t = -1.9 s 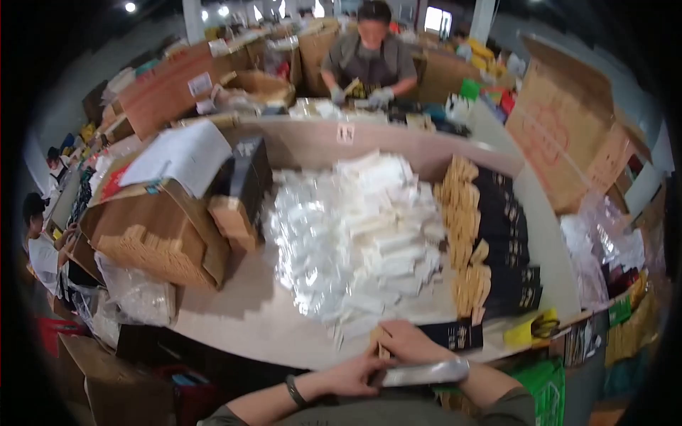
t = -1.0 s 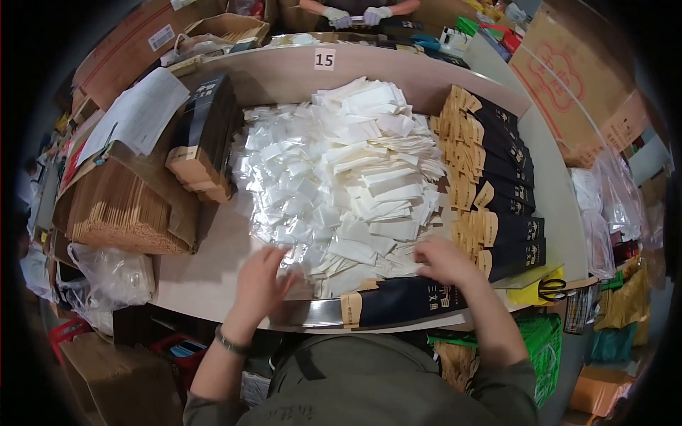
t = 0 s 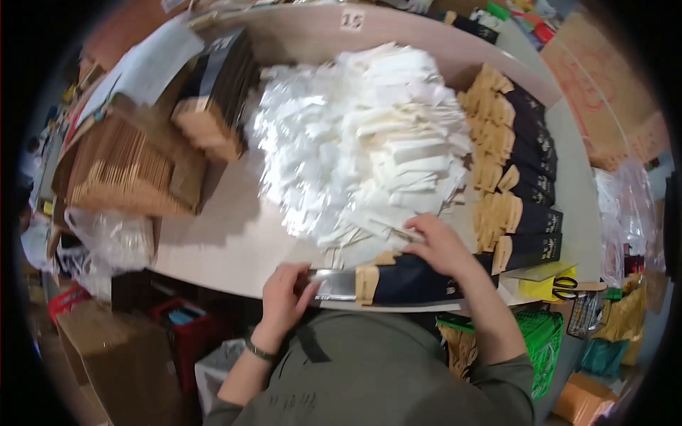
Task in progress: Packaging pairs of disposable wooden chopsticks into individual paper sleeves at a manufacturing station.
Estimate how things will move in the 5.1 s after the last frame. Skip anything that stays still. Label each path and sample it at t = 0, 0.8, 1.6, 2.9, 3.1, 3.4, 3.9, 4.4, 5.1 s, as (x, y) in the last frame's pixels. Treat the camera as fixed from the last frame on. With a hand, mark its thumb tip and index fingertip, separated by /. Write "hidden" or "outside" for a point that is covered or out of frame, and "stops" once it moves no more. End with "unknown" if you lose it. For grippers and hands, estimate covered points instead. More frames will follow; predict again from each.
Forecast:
shiny metal scoop: (335, 285) (335, 285) (335, 285) (335, 285) (335, 285) (335, 285) (316, 286) (437, 302) (324, 279)
black paper sleeve with tan flap: hidden hidden hidden hidden hidden hidden hidden (450, 269) (425, 268)
pair of wooden chopsticks: hidden hidden (313, 234) (302, 246) (298, 279) (332, 280) hidden hidden hidden
folded white napkin: hidden (404, 210) (325, 274) (315, 278) (317, 278) (328, 273) hidden hidden hidden
left hand: (314, 282)/(309, 271) (132, 157)/(129, 149) (293, 271)/(276, 281) (256, 271)/(263, 273) (253, 275)/(250, 277) (311, 277)/(309, 270) (308, 299)/(306, 266) (372, 334)/(384, 310) (307, 295)/(307, 258)
right hand: (409, 244)/(411, 232) (413, 222)/(415, 219) (381, 219)/(389, 219) (339, 291)/(340, 280) (366, 303)/(371, 285) (355, 307)/(358, 285) (349, 303)/(342, 293) (400, 297)/(398, 273) (354, 266)/(361, 267)

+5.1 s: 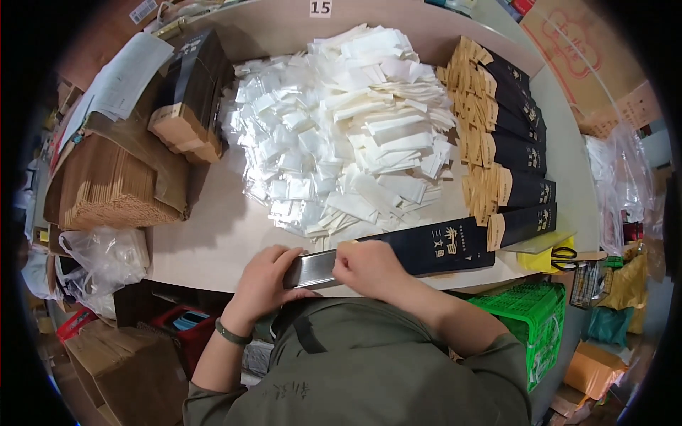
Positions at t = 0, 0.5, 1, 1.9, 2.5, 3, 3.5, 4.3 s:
shiny metal scoop: (314, 269) (294, 266) (294, 266) (294, 266) (294, 266) (312, 265) (406, 277) (323, 264)
black paper sleeve with tan flap: (418, 249) (400, 255) (400, 255) (420, 253) (417, 255) (440, 232) hidden hidden
pair of wooden chopsticks: hidden hidden hidden (146, 243) (317, 253) hidden hidden hidden
folded white napkin: hidden hidden (387, 194) (299, 266) (311, 254) hidden hidden hidden
clear plastic packet: hidden (292, 175) (297, 260) hidden hidden hidden hidden hidden
left hand: (302, 287)/(298, 250) (291, 202)/(297, 188) (293, 265)/(278, 236) (161, 263)/(166, 264) (300, 255)/(301, 248) (289, 282)/(281, 257) (358, 314)/(358, 293) (283, 295)/(282, 255)
right hand: (345, 253)/(353, 253) (392, 200)/(398, 200) (404, 202)/(408, 200) (343, 274)/(349, 257) (353, 276)/(357, 260) (366, 246)/(374, 241) (375, 280)/(386, 256) (363, 260)/(368, 263)

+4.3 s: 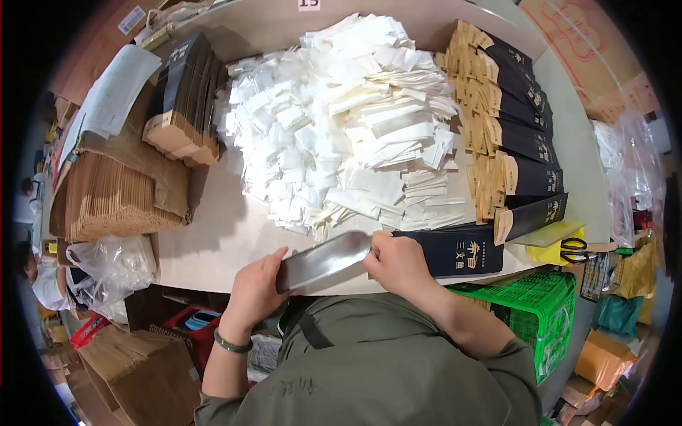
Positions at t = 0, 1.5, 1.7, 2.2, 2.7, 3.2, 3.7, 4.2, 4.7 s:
shiny metal scoop: (325, 262) (264, 281) stops
black paper sleeve with tan flap: (439, 252) (409, 263) stops
pair of wooden chopsticks: hidden hidden hidden (92, 189) (306, 226) (292, 214) (317, 214) (296, 269) (323, 248)
folded white napkin: hidden (303, 235) (294, 269) (290, 268) (290, 270) (290, 260) (295, 273) (295, 273) hidden
left hand: (289, 292)/(286, 252) (182, 224)/(174, 218) (120, 169)/(116, 167) (103, 217)/(105, 216) (282, 266)/(280, 263) (279, 253)/(273, 245) (301, 253)/(297, 251) (257, 274)/(256, 279) (317, 262)/(318, 249)
right hand: (369, 255)/(374, 257) (339, 249)/(343, 245) (328, 274)/(326, 269) (319, 258)/(323, 253) (321, 293)/(324, 288) (320, 268)/(330, 266) (332, 264)/(334, 260) (348, 279)/(351, 262) (351, 280)/(346, 256)

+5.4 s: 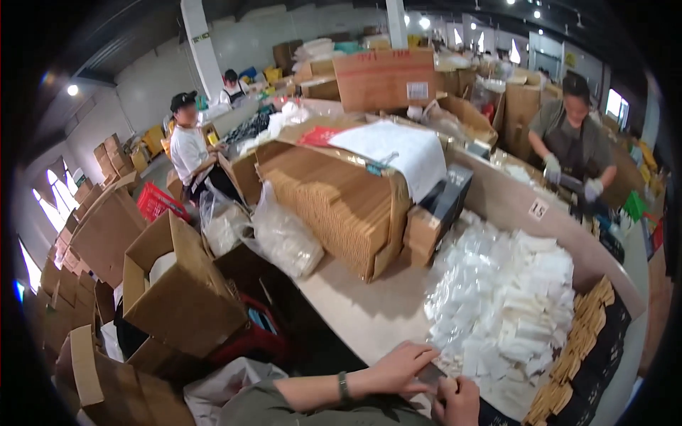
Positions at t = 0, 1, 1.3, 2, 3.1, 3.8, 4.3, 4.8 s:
shiny metal scoop: (432, 376) (435, 383) (426, 385) (410, 377) (410, 377) (410, 377) (414, 362) (455, 385)
black paper sleeve with tan flap: hidden (502, 419) (499, 413) (484, 411) (484, 411) (480, 418) stops
left hand: (434, 380)/(443, 352) (398, 389)/(411, 369) (408, 383)/(433, 369) (469, 282)/(471, 280) (352, 193)/(349, 184) (401, 372)/(403, 368) (427, 399)/(444, 376) (421, 406)/(423, 389)
right hand: (437, 402)/(443, 389) (453, 401)/(456, 406) (450, 389)/(453, 391) (504, 386)/(507, 386) (420, 386)/(425, 381) (422, 405)/(434, 393) (440, 397)/(443, 389) (496, 414)/(508, 400)

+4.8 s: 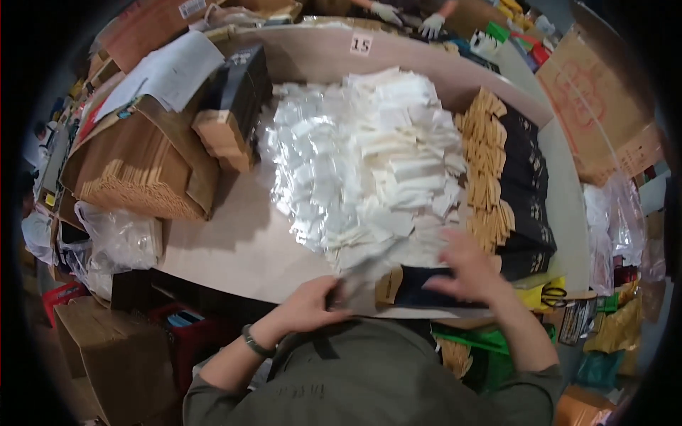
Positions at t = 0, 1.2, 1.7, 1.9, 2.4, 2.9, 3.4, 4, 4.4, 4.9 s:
shiny metal scoop: (368, 272) (318, 285) (318, 285) (318, 285) (318, 285) (318, 285) (318, 285) (318, 285) (324, 292) (430, 328)
black paper sleeve with tan flap: hidden (405, 295) (405, 295) (405, 295) (405, 295) (406, 296) (410, 289) (409, 289) (425, 293) hidden
pair of wooden chopsticks: hidden hidden hidden hidden hidden hidden (137, 191) (328, 278) hidden hidden
folded white napkin: hidden hidden hidden (384, 222) (317, 285) (316, 283) (316, 283) (324, 275) hidden hidden
clear plastic packet: hidden (327, 171) (327, 285) (315, 281) hidden hidden hidden hidden hidden hidden
left hand: (349, 315)/(338, 296) (321, 186)/(323, 167) (313, 283)/(314, 276) (248, 242)/(244, 229) (152, 156)/(150, 151) (164, 151)/(158, 150) (160, 239)/(165, 240) (316, 281)/(313, 274) (319, 306)/(320, 270) (376, 341)/(388, 317)
right hand: (434, 278)/(437, 258) (436, 247)/(440, 245) (400, 238)/(404, 237) (394, 243)/(397, 240) (339, 292)/(337, 287) (353, 295)/(353, 287) (360, 307)/(364, 293) (358, 307)/(363, 291) (353, 312)/(352, 300) (391, 306)/(394, 287)

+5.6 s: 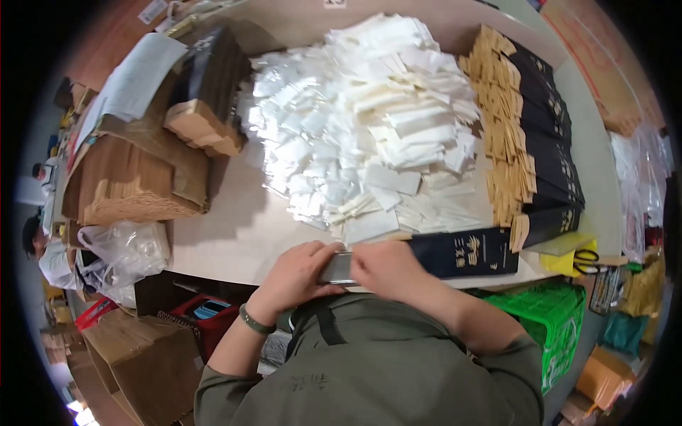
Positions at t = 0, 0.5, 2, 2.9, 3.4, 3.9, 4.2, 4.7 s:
shiny metal scoop: (338, 268) (294, 262) (294, 262) (294, 262) (334, 275) (443, 305) (356, 253) (322, 268)
black paper sleeve with tan flap: (439, 255) (419, 262) (419, 262) (420, 262) (439, 269) hidden hidden hidden
black paper sleeve with tan flap: hidden hidden hidden hidden hidden (461, 251) (461, 253) (425, 262)
pair of wooden chopsticks: hidden hidden (113, 208) (340, 257) hidden hidden hidden hidden
left hand: (331, 285)/(338, 247) (292, 157)/(295, 146) (136, 248)/(137, 242) (333, 265)/(333, 256) (323, 280)/(319, 252) (389, 327)/(394, 297) (324, 284)/(317, 255) (305, 212)/(294, 182)
right hand: (365, 258)/(370, 257) (452, 199)/(454, 196) (336, 264)/(336, 254) (366, 285)/(368, 267) (370, 286)/(364, 274) (399, 274)/(393, 248) (393, 256)/(405, 255) (441, 207)/(447, 205)

